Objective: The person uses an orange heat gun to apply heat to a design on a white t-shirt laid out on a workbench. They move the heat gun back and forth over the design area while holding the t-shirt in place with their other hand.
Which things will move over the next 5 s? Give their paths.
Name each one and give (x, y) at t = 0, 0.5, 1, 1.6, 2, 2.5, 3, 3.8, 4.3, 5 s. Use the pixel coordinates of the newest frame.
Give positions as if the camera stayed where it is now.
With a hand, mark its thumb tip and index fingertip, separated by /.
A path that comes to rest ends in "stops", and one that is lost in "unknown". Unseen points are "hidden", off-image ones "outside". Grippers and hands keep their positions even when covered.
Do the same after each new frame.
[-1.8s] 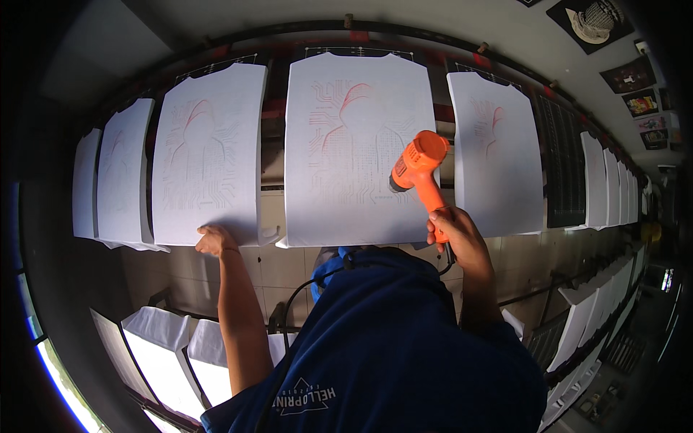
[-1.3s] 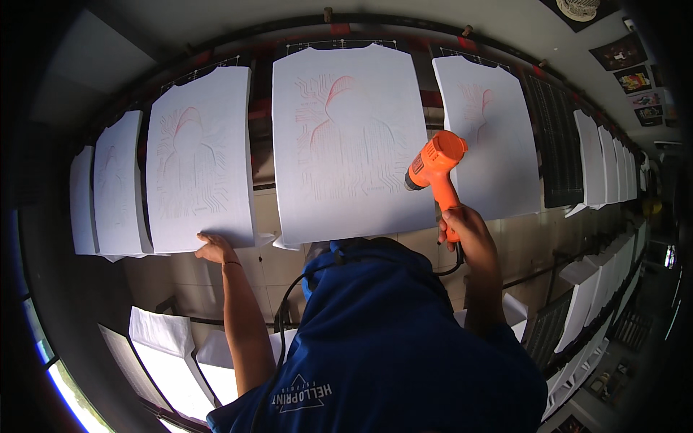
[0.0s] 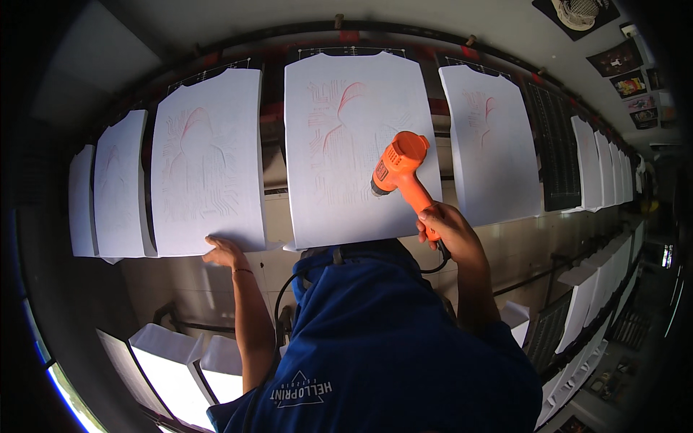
orange heat gun: (402, 166) (398, 163) (372, 176) (347, 155) (497, 124) (538, 90) (547, 91) (547, 95) (551, 103) (550, 109)
black power cord: (284, 288) (282, 292) (283, 295) (315, 291) (438, 252) (523, 185) (518, 177) (511, 186) (511, 194) (515, 197)
left hand: (208, 235)/(207, 251) (208, 236)/(207, 251) (207, 237)/(206, 251) (205, 234)/(208, 252) (235, 236)/(225, 258) (439, 148)/(433, 130) (441, 160)/(434, 148) stops
right hand: (422, 212)/(420, 219) (412, 216)/(409, 220) (400, 224)/(400, 228) (374, 210)/(371, 209) (505, 163)/(497, 168) (543, 112)/(537, 116) (550, 109)/(545, 113) (550, 115)/(544, 118) (554, 122)/(548, 125) (555, 131)/(550, 134)

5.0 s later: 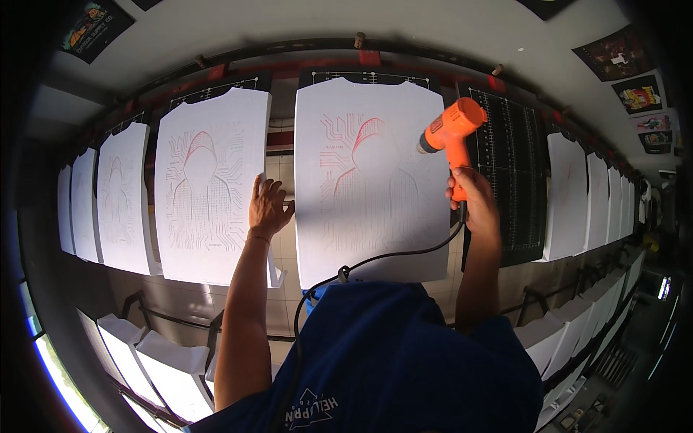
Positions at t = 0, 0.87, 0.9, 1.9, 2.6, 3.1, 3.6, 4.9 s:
orange heat gun: (454, 130) (438, 148) (446, 148) (427, 163) (447, 180) (446, 189) (381, 193) (466, 213)
black power cord: (341, 273) (339, 279) (339, 279) (334, 288) (314, 292) (282, 304) (277, 311) (330, 331)
right hand: (457, 169)/(451, 173) (450, 193)/(443, 196) (455, 193)/(448, 196) (434, 212)/(429, 217) (444, 224)/(439, 228) (447, 234)/(441, 237) (401, 245)/(397, 250) (465, 255)/(460, 256)

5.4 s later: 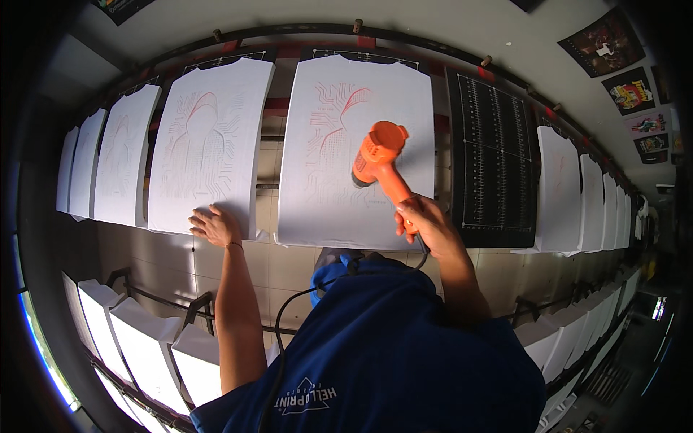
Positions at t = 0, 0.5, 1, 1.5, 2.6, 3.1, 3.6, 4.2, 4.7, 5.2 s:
orange heat gun: (381, 158) (402, 165) (446, 174) (433, 190) (417, 154) (384, 172) (386, 187) (368, 170) (352, 156) (342, 140)
black power cord: (298, 293) (305, 290) (309, 286) (311, 288) (301, 289) (301, 289) (301, 289) (292, 290) (281, 291) (269, 287)
right hand: (401, 205)/(398, 210) (417, 215)/(413, 217) (451, 219)/(445, 222) (450, 236)/(444, 239) (423, 206)/(421, 211) (405, 225)/(403, 227) (411, 236)/(410, 240) (394, 220)/(390, 221) (370, 212)/(372, 212) (359, 192)/(361, 194)

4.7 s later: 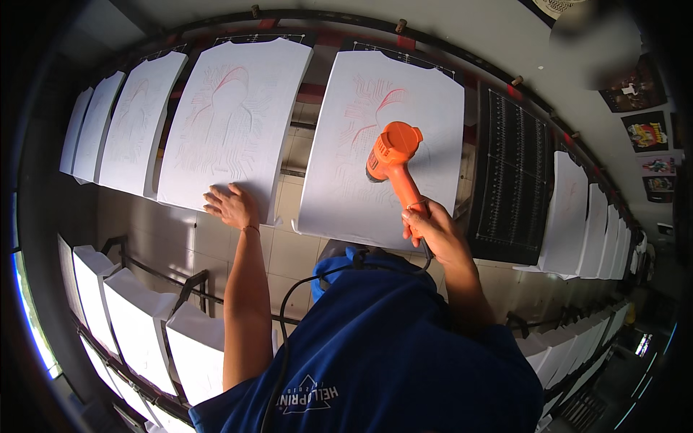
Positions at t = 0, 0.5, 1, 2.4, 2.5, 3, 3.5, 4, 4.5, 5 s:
orange heat gun: (394, 156) (386, 138) (421, 146) (607, 239) (608, 226) (603, 186) (607, 191) (602, 190) (603, 195) (609, 203)
black power cord: (303, 281) (293, 276) (343, 275) (573, 275) (575, 275) (580, 264) (573, 266) (520, 283) (523, 297) (502, 275)
left hand: (230, 185)/(210, 188) (228, 188)/(209, 190) (224, 184)/(207, 185) (507, 180)/(498, 171) (490, 189)/(477, 184) (564, 403)/(563, 391) (541, 395)/(536, 383) outside outside (481, 346)/(475, 337)
right hand: (405, 213)/(404, 213) (397, 191)/(396, 193) (417, 197)/(410, 198) (601, 256)/(596, 257) (604, 242)/(599, 244) (602, 201)/(597, 204) (605, 204)/(601, 207) (603, 205)/(596, 207) (603, 212)/(598, 214) (606, 216)/(601, 218)

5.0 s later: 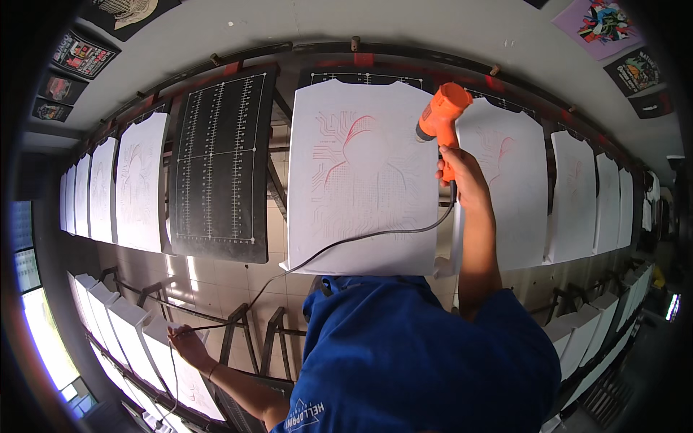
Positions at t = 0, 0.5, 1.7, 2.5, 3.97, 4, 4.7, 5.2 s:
orange heat gun: (444, 115) (432, 122) (435, 148) (444, 162) (387, 180) (399, 181) (352, 188) (430, 201)
black power cord: (284, 275) (285, 289) (234, 280) (252, 293) (211, 292) (212, 291) (219, 287) (213, 288)
left hand: (174, 332)/(174, 323) (136, 367)/(138, 352) (170, 315)/(174, 308) (179, 349)/(185, 341) (213, 265)/(225, 258) (213, 265)/(225, 256) (212, 258)/(223, 241) (212, 258)/(227, 243)
right hand: (440, 147)/(438, 156) (432, 155)/(431, 164) (431, 187)/(429, 194) (448, 202)/(445, 209) (401, 225)/(400, 233) (410, 226)/(408, 234) (369, 236)/(370, 242) (430, 243)/(426, 249)

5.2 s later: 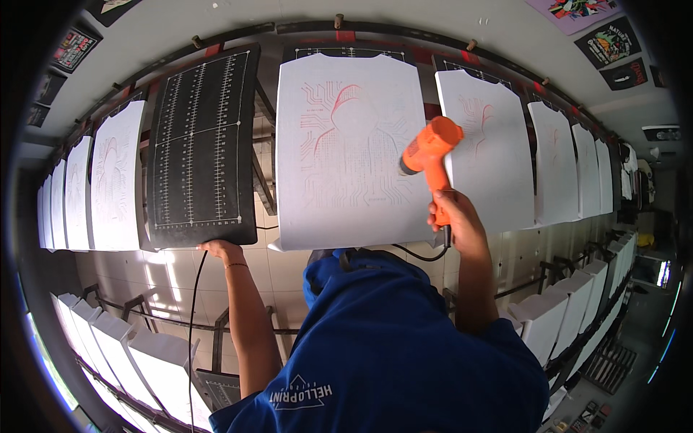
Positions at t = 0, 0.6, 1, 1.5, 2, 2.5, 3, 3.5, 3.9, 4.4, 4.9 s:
orange heat gun: (431, 150) (418, 159) (381, 162) (439, 170) (427, 172) (438, 184) (408, 168) (386, 178) (382, 187) (360, 182) (331, 162)
right hand: (436, 191)/(431, 201) (431, 199)/(426, 208) (397, 210)/(395, 217) (445, 211)/(439, 219) (435, 217)/(430, 224) (445, 228)/(441, 236) (427, 213)/(423, 221) (413, 223)/(410, 228) (409, 232)/(406, 238) (387, 228)/(386, 235) (346, 221)/(350, 225)

